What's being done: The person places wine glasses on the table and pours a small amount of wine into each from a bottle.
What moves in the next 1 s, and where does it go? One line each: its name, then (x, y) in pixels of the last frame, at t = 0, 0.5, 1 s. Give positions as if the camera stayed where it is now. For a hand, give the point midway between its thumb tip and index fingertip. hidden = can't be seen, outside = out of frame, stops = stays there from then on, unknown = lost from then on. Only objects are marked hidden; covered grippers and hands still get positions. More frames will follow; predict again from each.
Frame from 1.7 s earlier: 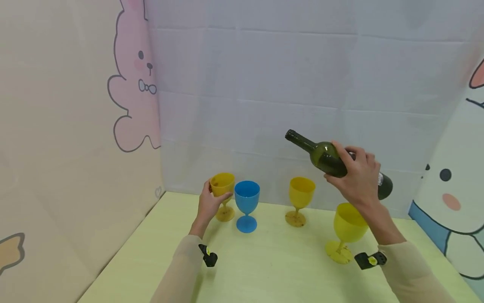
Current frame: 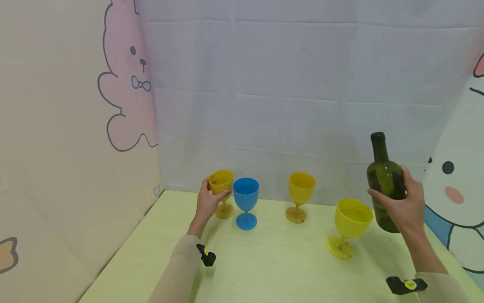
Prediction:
dark green wine bottle: (386, 184) (389, 192) (394, 200)
right hand: (382, 178) (387, 187) (394, 195)

